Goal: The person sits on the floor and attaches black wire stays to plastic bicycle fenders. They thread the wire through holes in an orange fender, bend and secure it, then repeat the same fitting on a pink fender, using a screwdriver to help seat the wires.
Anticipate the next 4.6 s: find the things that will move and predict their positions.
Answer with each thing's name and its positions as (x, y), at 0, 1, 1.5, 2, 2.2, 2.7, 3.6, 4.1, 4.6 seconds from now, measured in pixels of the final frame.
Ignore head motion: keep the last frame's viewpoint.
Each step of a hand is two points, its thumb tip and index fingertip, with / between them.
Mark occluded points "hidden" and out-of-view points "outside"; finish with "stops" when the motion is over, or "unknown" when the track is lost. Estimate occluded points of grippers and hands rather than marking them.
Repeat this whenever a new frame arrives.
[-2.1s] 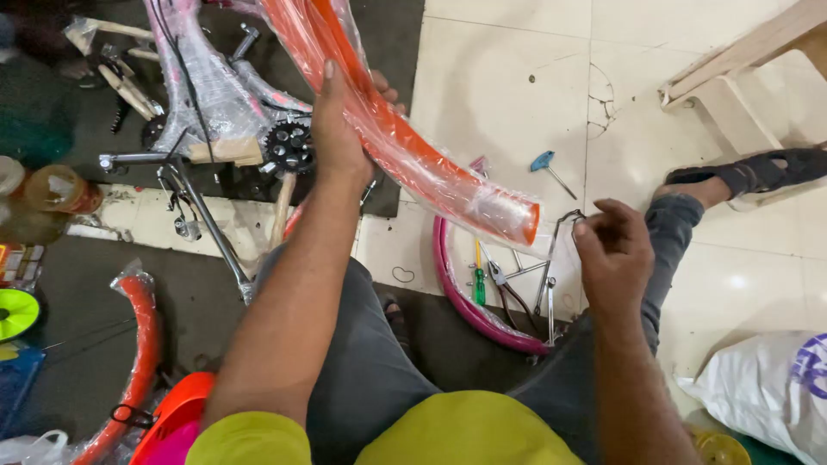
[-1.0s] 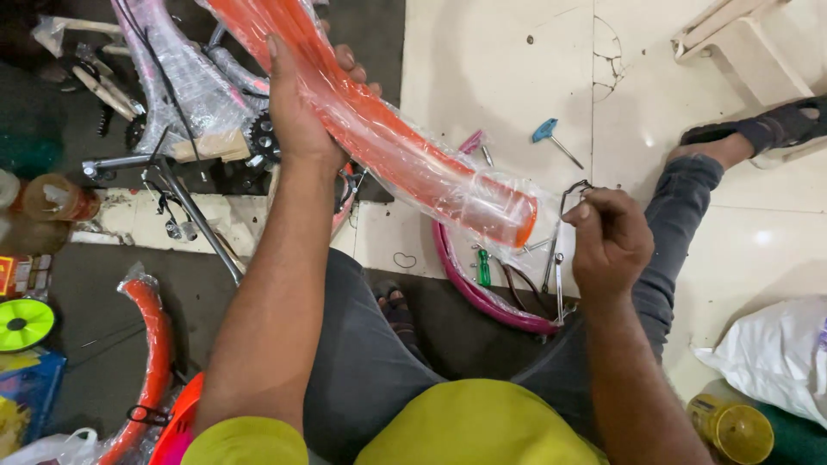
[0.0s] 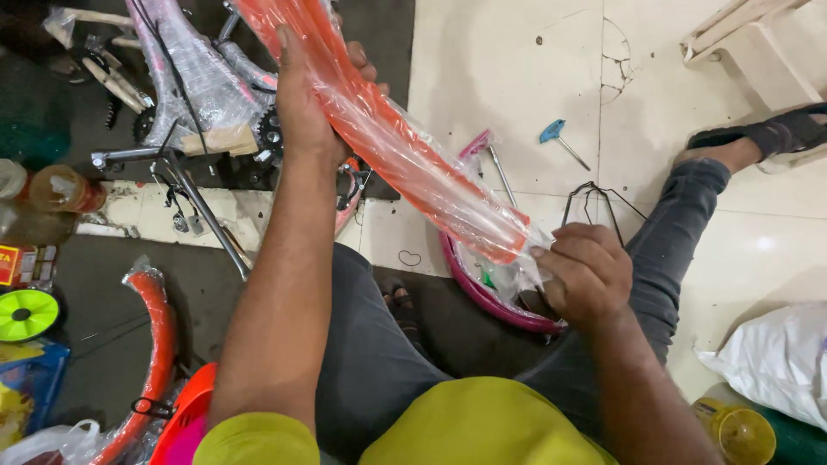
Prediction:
orange plastic-wrapped fender: (355, 106) (333, 93) (330, 89) (325, 89) (360, 98) (356, 71) (417, 364) (458, 355) (443, 338)
left hand: (270, 37)/(334, 21) (265, 55)/(337, 23) (247, 54)/(309, 20) (244, 57)/(313, 14) (300, 62)/(365, 30) (335, 80)/(387, 54) (541, 270)/(546, 257) (514, 274)/(520, 250) (484, 253)/(485, 236)
right hand: (539, 248)/(545, 252) (537, 244)/(536, 260) (532, 234)/(537, 195) (633, 200)/(635, 192) (558, 187)/(560, 166) (518, 221)/(511, 222) (600, 256)/(600, 234) (581, 206)/(572, 191) (511, 258)/(512, 256)

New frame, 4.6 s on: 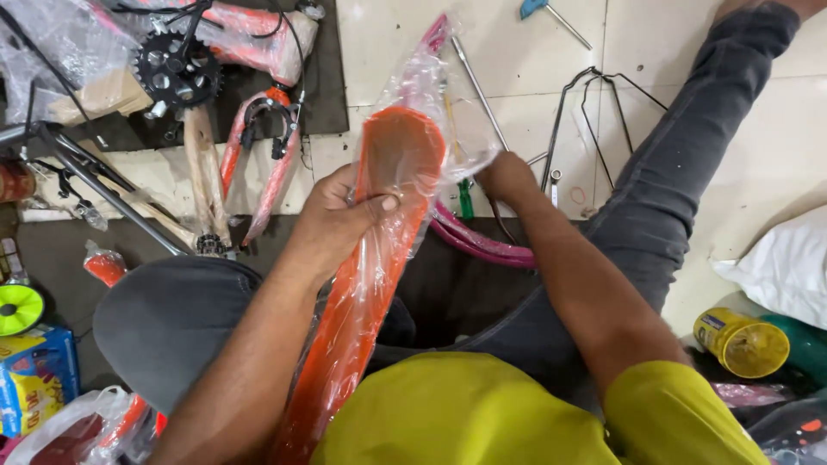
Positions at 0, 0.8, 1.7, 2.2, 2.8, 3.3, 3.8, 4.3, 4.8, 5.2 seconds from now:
orange plastic-wrapped fender: (346, 323) (351, 300) (355, 302) (364, 300) (361, 311) (364, 310) (369, 305) (368, 306) (362, 309) (354, 316)
left hand: (394, 204)/(396, 178) (420, 166)/(426, 135) (408, 165)/(425, 131) (413, 156)/(417, 153) (420, 171)/(421, 165) (417, 182)/(419, 169) (407, 170)/(416, 161) (415, 172)/(416, 162) (413, 172)/(410, 163) (410, 175)/(407, 170)
right hand: (473, 166)/(475, 163) (477, 185)/(476, 175) (457, 151)/(457, 142) (450, 152)/(448, 138) (412, 189)/(425, 162) (410, 197)/(426, 169) (443, 179)/(448, 158) (445, 183)/(444, 158) (463, 151)/(454, 141) (462, 158)/(451, 147)

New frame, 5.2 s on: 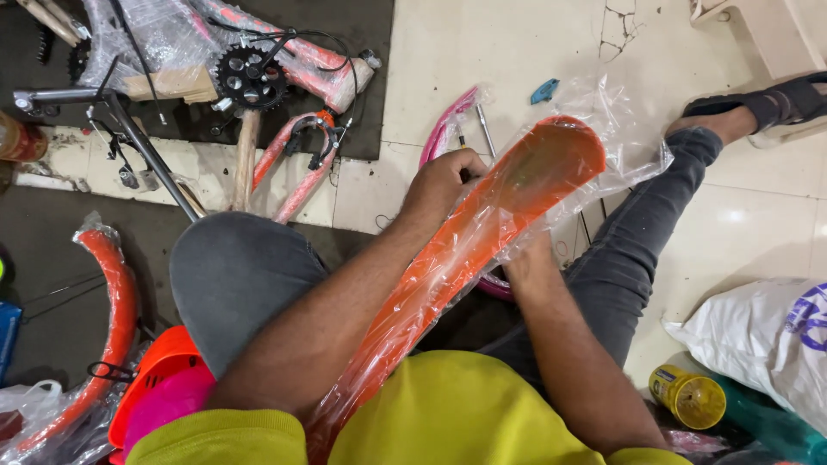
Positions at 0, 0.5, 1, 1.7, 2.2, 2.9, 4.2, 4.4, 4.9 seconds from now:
orange plastic-wrapped fender: (413, 300) (402, 299) (405, 303) (405, 306) (404, 308) (399, 321) (396, 325) stops
left hand: (487, 184)/(483, 182) (472, 162)/(501, 163) (508, 194)/(513, 173) (509, 206)/(507, 180) (509, 208)/(504, 184) (514, 213)/(520, 197) (501, 215)/(502, 203) stops
right hand: (516, 187)/(506, 178) (545, 168)/(532, 153) (532, 180)/(534, 157) (522, 194)/(540, 163) (517, 199)/(536, 172) (528, 235)/(519, 224) (519, 208)/(523, 210) (515, 217)/(509, 205) (513, 204)/(510, 198)

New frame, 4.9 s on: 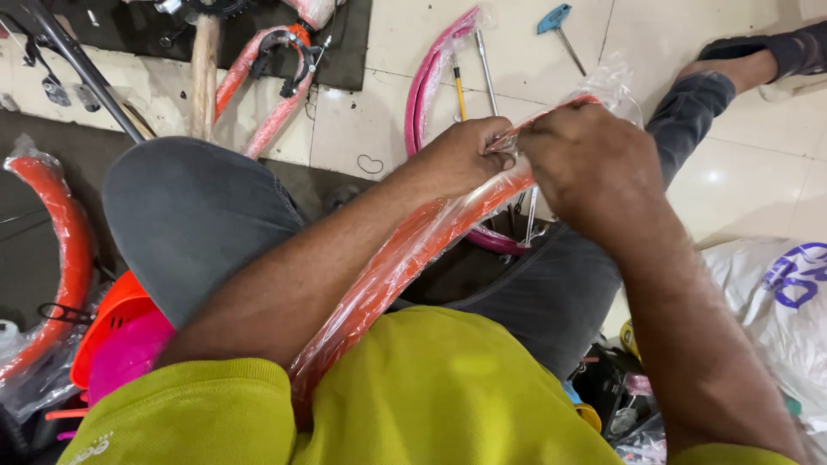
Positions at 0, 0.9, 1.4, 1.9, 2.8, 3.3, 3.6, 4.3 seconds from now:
orange plastic-wrapped fender: (384, 274) (401, 239) (395, 246) (383, 262) (263, 287) (350, 322) (345, 349) (340, 365)
black wire stay: hidden (598, 94) (654, 99) (811, 183) (766, 247) (582, 219) (525, 216) (507, 224)
left hand: (510, 163)/(515, 150) (491, 136)/(499, 122) (502, 140)/(510, 125) (504, 133)/(518, 108) (373, 97)/(385, 43) (500, 207)/(522, 189) (489, 214)/(507, 206) (477, 224)/(493, 207)
right hand: (529, 144)/(527, 137) (593, 120)/(603, 119) (632, 100)/(630, 98) outside outside (649, 236)/(632, 255) (565, 249)/(558, 254) (556, 262)/(548, 266)

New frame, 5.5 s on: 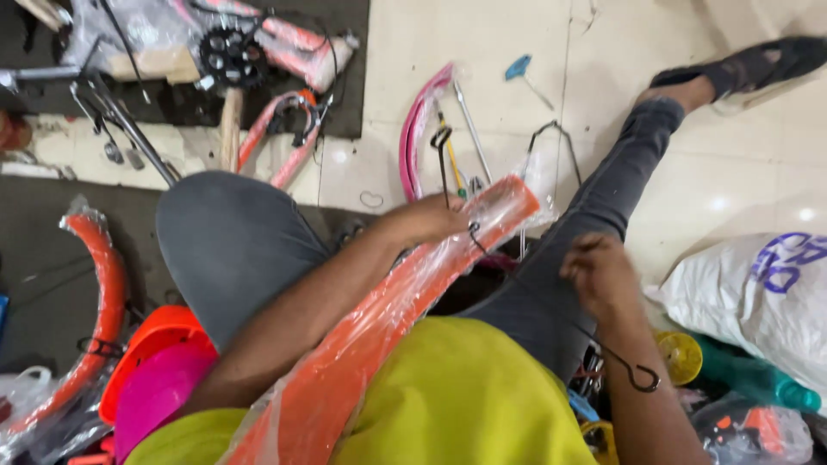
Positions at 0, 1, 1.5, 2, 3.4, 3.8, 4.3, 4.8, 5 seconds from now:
left hand: (469, 226)/(463, 231) (464, 230)/(456, 235) (469, 240)/(475, 239) (469, 238)/(472, 240) (475, 242)/(482, 239) (478, 243)/(486, 240) (476, 247)/(484, 242) (480, 243)/(484, 243) (479, 241)/(484, 241)
right hand: (594, 250)/(598, 237) (590, 208)/(584, 201) (476, 242)/(471, 230) (480, 244)/(475, 228) (478, 241)/(487, 221) stops

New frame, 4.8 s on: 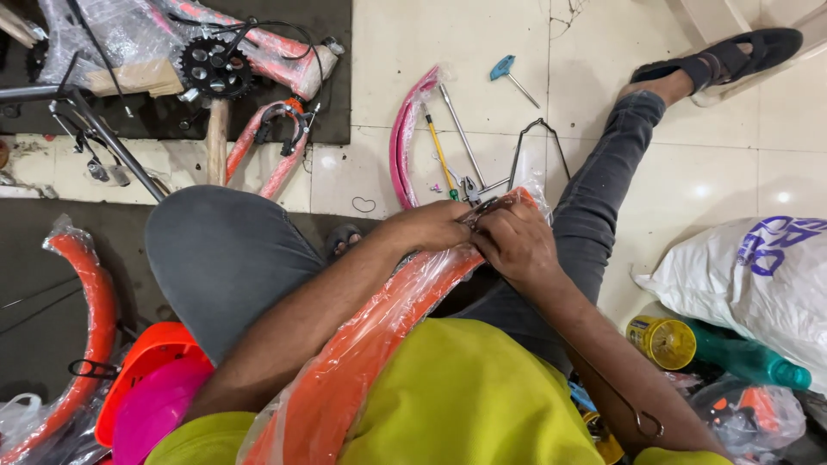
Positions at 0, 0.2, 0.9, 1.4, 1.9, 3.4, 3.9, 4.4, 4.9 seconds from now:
orange plastic-wrapped fender: (349, 355) (349, 355) (350, 352) (347, 351) (275, 356) (389, 88) (376, 87) (378, 83) (388, 75)
black wire stay: (473, 226) (470, 226) (471, 224) (479, 229) (560, 220) (404, 92) (389, 88) (392, 85) (404, 72)
green and yellow screwdriver: (442, 163) (442, 163) (442, 163) (442, 163) (442, 163) (442, 163) (442, 163) (435, 149) (487, 187)
left hand: (470, 243)/(475, 242) (470, 240)/(475, 240) (466, 236)/(475, 238) (472, 230)/(480, 229) (520, 222)/(527, 230) (419, 121)/(407, 99) (408, 112)/(399, 85) (416, 113)/(407, 91) (430, 93)/(419, 72)
right hand: (474, 238)/(480, 226) (475, 240)/(481, 226) (475, 236)/(476, 218) (496, 226)/(497, 212) (614, 194)/(584, 146) (422, 92)/(446, 55) (449, 231)/(453, 222) (452, 204)/(465, 194) (539, 264)/(533, 251)

